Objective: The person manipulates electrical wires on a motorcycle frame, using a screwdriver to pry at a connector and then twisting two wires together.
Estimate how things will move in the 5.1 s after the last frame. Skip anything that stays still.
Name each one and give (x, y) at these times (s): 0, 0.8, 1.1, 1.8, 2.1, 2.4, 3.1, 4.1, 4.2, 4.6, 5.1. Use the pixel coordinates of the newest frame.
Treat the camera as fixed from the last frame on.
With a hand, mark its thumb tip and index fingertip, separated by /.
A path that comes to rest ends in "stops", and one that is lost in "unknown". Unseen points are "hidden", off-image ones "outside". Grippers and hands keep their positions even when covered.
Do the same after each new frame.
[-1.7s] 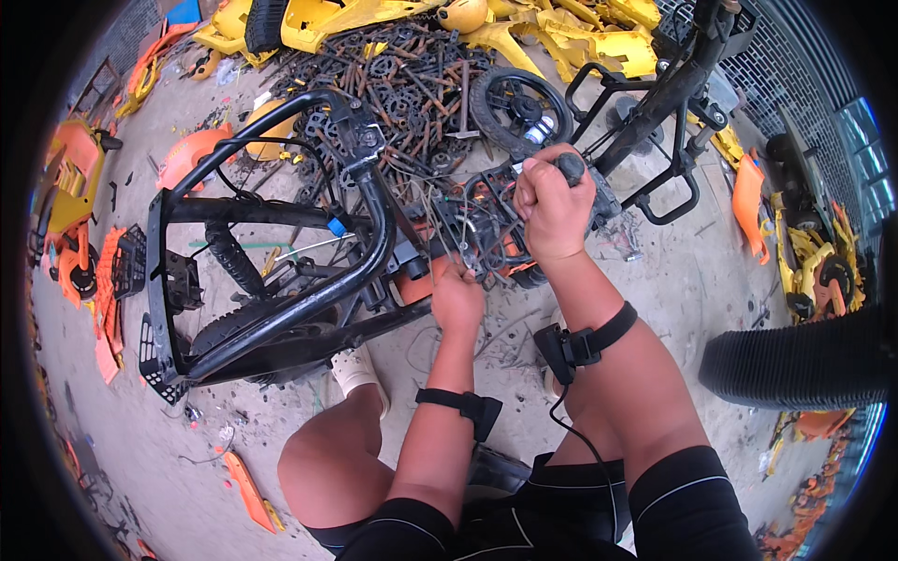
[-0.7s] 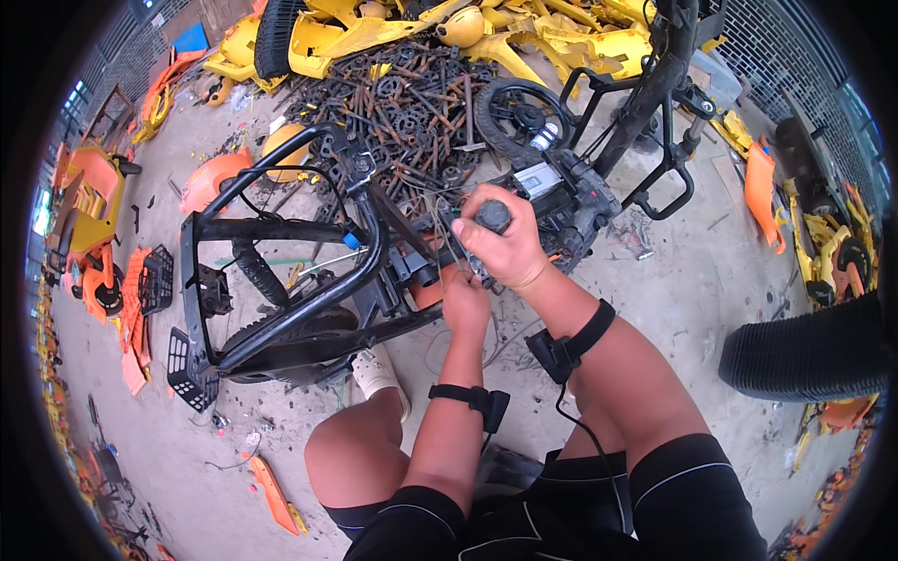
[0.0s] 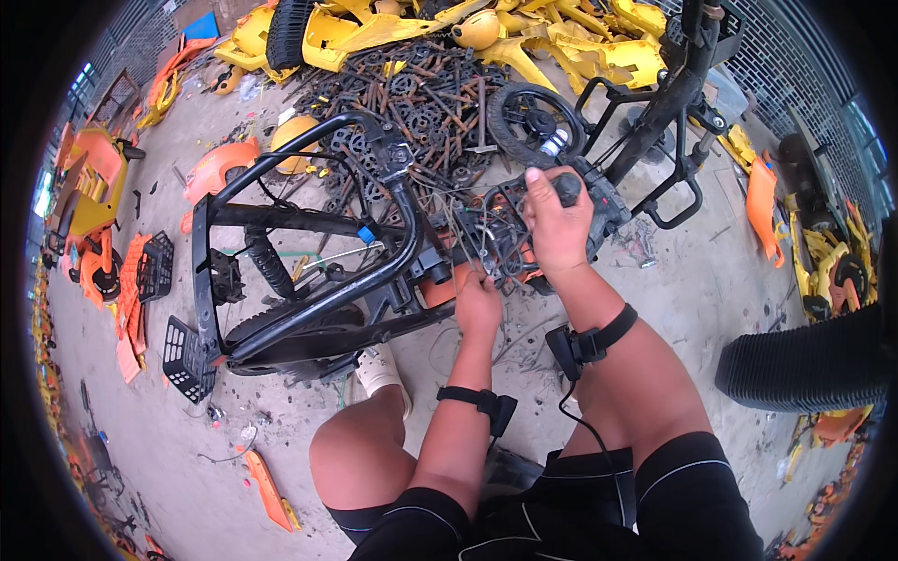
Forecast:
black-handled screwdriver: (565, 188) (609, 258) (588, 300) (550, 324) (556, 305) (559, 314) (536, 313) (498, 318) (499, 320) (496, 334) (512, 369)
thin electrical wires with black connector: (484, 266) (552, 293) (542, 336) (512, 321) (510, 322) (514, 340) (482, 333) (473, 323) (474, 325) (462, 352) (474, 377)
left hand: (488, 278)/(484, 281) (531, 297)/(535, 286) (526, 337)/(523, 325) (494, 355)/(506, 335) (483, 357)/(496, 341) (480, 368)/(497, 351) (470, 353)/(469, 339) (471, 349)/(470, 336) (474, 349)/(470, 332) (465, 348)/(469, 337) (474, 366)/(482, 366)
right hand: (527, 171)/(536, 187) (563, 281)/(555, 263) (547, 319)/(544, 314) (532, 347)/(535, 337) (522, 340)/(529, 330) (522, 350)/(527, 342) (496, 343)/(495, 341) (479, 347)/(478, 338) (476, 345)/(476, 330) (474, 354)/(477, 337) (486, 379)/(495, 358)

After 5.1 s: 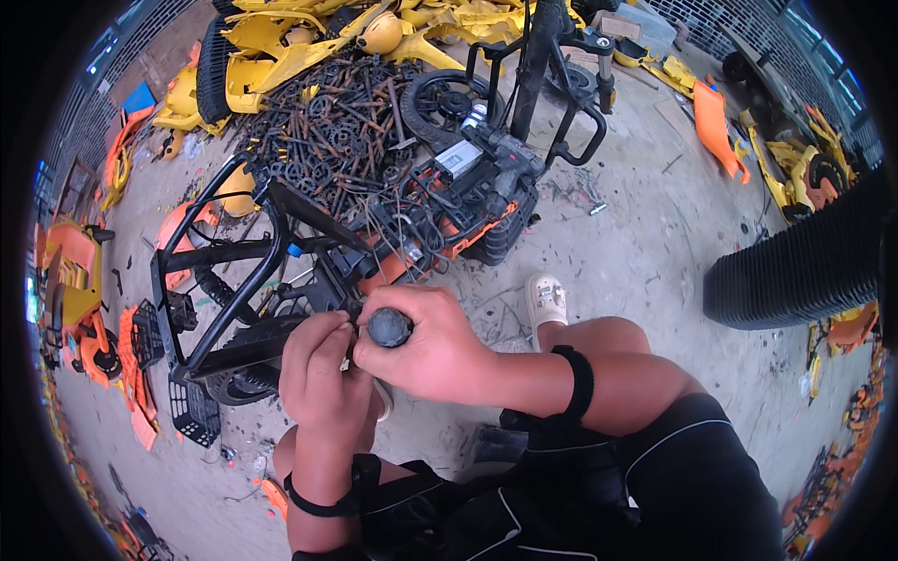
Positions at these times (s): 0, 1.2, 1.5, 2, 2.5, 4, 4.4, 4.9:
black-handled screwdriver: (389, 328) (403, 305) (411, 276) (417, 275) (414, 259) (394, 275) (388, 291) (400, 269)
thin electrical wires with black connector: (352, 339) (358, 306) (369, 299) (382, 301) (371, 304) (349, 303) (346, 303) (363, 299)
left hand: (357, 332)/(347, 326) (354, 325)/(347, 312) (360, 306)/(358, 304) (371, 311)/(372, 310) (350, 309)/(370, 303) (351, 321)/(353, 304) (356, 318)/(354, 302) (370, 318)/(362, 300)
right hand: (363, 340)/(370, 320) (368, 323)/(370, 311) (384, 297)/(385, 299) (385, 304)/(390, 304) (389, 296)/(392, 298) (354, 305)/(356, 296) (361, 312)/(342, 286) (373, 301)/(373, 284)

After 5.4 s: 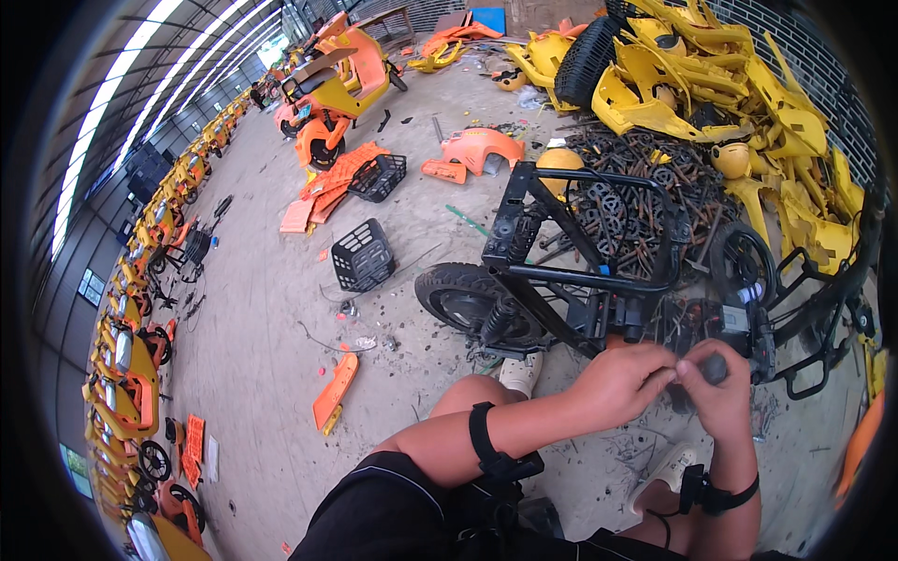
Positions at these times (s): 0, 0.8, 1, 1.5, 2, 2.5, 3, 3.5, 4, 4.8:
black-handled screwdriver: (713, 369) (720, 381) (719, 375) (716, 373) (715, 373) (722, 349) (688, 348) (706, 357) (689, 357) (692, 370)
thin electrical wires with black connector: (676, 365) (684, 369) (684, 364) (682, 361) (685, 361) (663, 331) (654, 328) (670, 339) (657, 323) (672, 342)
left hand: (667, 379)/(673, 364) (677, 371)/(680, 373) (676, 366)/(679, 368) (674, 364)/(677, 366) (676, 367)/(680, 366) (650, 323)/(656, 319) (644, 326)/(648, 315) (661, 333)/(662, 323) (650, 324)/(652, 312) (663, 340)/(664, 325)
right hand: (678, 367)/(689, 366) (684, 373)/(696, 373) (688, 367)/(698, 365) (685, 363)/(695, 363) (686, 368)/(698, 366) (696, 343)/(699, 343) (666, 339)/(667, 336) (684, 344)/(687, 337) (709, 315)/(688, 292) (694, 325)/(683, 332)

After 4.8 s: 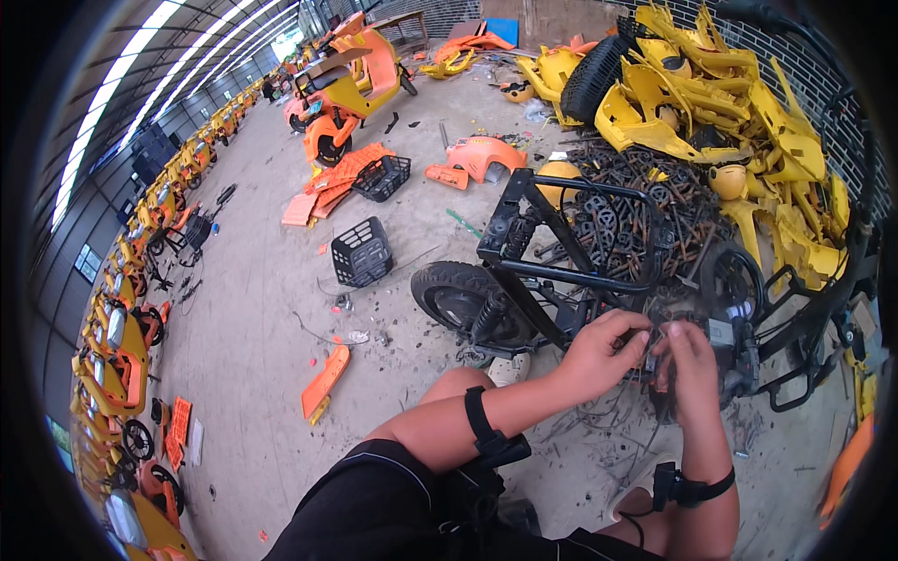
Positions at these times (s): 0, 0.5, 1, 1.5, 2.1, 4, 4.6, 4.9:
black-handled screwdriver: (672, 369) (679, 361) (649, 367) (685, 356) (667, 356) (686, 363) stops
thin electrical wires with black connector: (654, 341) (644, 324) (636, 321) (651, 338) (639, 331) (658, 339) stops
left hand: (645, 338)/(647, 324) (628, 315)/(635, 307) (626, 322)/(631, 313) (637, 337)/(637, 328) (633, 342)/(634, 331) (653, 355)/(650, 344) (650, 355)/(648, 345) (646, 351)/(644, 340)
right hand: (675, 325)/(665, 333) (660, 345)/(670, 315) (626, 357)/(646, 303) (664, 345)/(664, 338) (646, 344)/(653, 329) (662, 347)/(665, 346) (660, 348)/(660, 345) (658, 346)/(657, 344)

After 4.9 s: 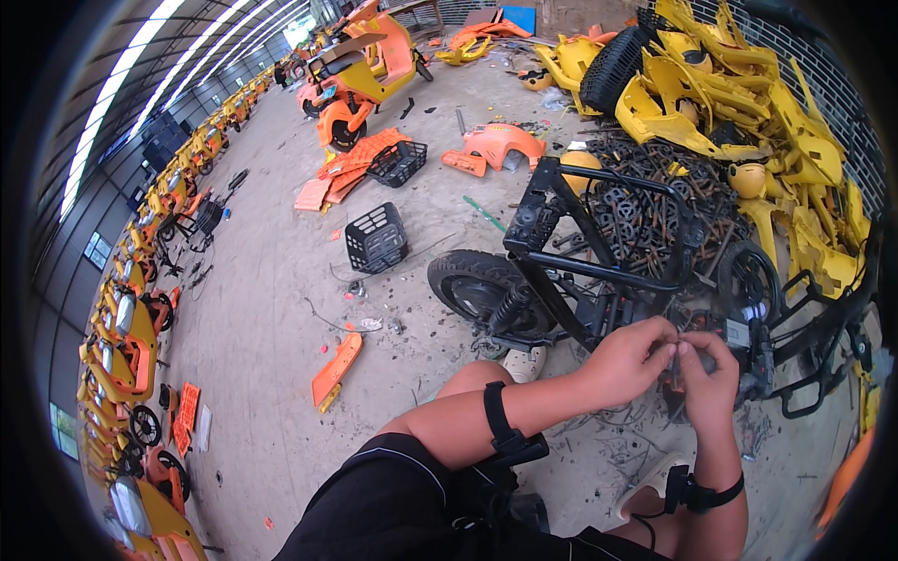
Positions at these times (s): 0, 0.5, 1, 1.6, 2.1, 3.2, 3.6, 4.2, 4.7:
black-handled screwdriver: (706, 362) (702, 362) (703, 363) (703, 363) (702, 363) (741, 397) (727, 373) (726, 374) (715, 390)
thin electrical wires with black connector: (679, 338) (676, 339) (679, 339) (679, 342) (678, 342) (697, 342) (696, 333) (699, 344) (689, 375)
left hand: (670, 351)/(669, 340) (668, 351)/(665, 339) (674, 353)/(668, 342) (670, 358)/(668, 348) (668, 359)/(667, 348) (672, 358)/(688, 330) (677, 344)/(684, 326) (672, 355)/(691, 337) (659, 378)/(679, 366)
right hand: (682, 347)/(681, 344) (680, 348)/(680, 346) (684, 348)/(686, 348) (687, 349)/(688, 347) (684, 352)/(685, 350) (720, 368)/(718, 358) (707, 349)/(710, 330) (708, 353)/(710, 350) (695, 382)/(692, 379)

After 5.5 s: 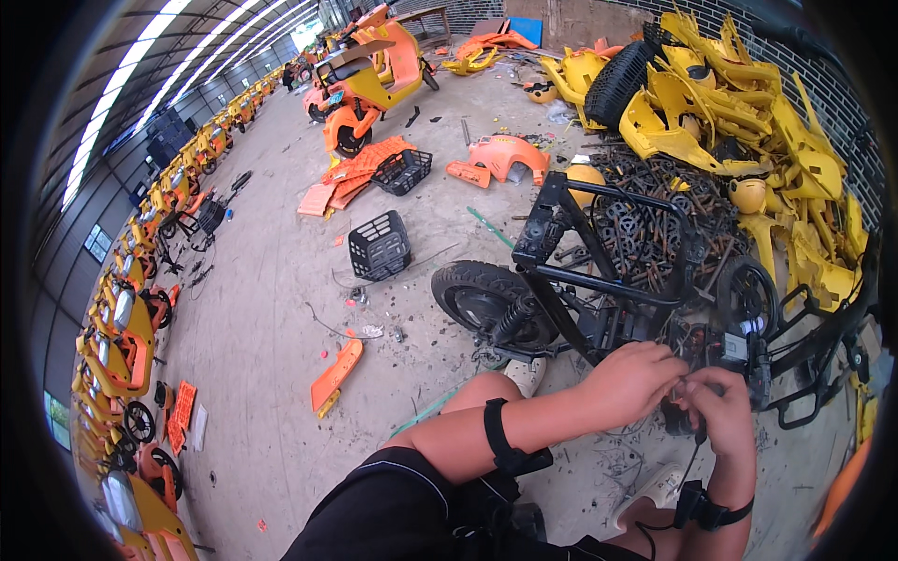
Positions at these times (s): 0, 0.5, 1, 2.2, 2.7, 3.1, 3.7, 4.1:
black-handled screwdriver: (706, 414) (705, 390) (701, 388) (689, 389) (696, 388) (693, 390) (704, 396) (701, 388)
thin electrical wires with black connector: (682, 386) (682, 375) (677, 368) (674, 369) (683, 365) (682, 370) (680, 377) (686, 369)
left hand: (671, 385)/(679, 370) (677, 379)/(671, 370) (669, 378)/(668, 365) (658, 394)/(660, 374) (667, 395)/(665, 377) (663, 398)/(665, 379) (669, 384)/(677, 375) (675, 377)/(685, 361)
right hand: (690, 385)/(683, 390) (684, 381)/(682, 382) (679, 378)/(678, 380) (671, 382)/(668, 388) (677, 378)/(676, 386) (673, 380)/(672, 386) (682, 386)/(678, 384) (682, 378)/(679, 378)

